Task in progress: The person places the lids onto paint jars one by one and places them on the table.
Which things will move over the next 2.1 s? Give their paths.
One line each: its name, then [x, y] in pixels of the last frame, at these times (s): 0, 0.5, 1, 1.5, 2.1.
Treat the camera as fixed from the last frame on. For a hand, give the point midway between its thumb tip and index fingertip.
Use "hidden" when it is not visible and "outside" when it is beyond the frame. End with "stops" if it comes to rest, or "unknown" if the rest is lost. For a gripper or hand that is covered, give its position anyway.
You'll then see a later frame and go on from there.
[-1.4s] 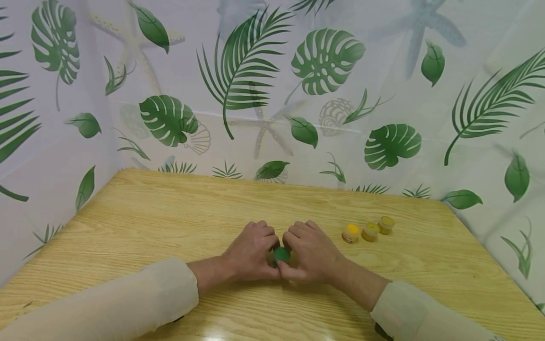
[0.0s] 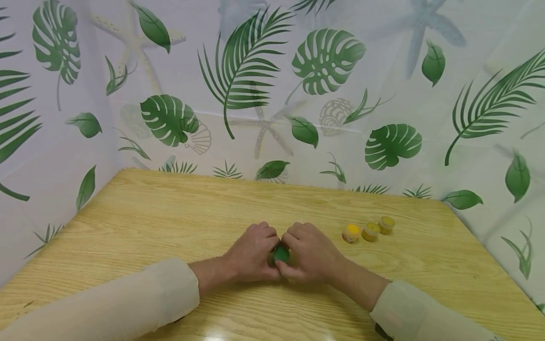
small paint jar with green lid: [280, 255] [280, 256] [281, 256] [295, 257] hidden
left hand: [288, 254] [287, 256] [288, 255] [276, 252] unknown
right hand: [291, 249] [291, 250] [292, 249] [305, 249] unknown

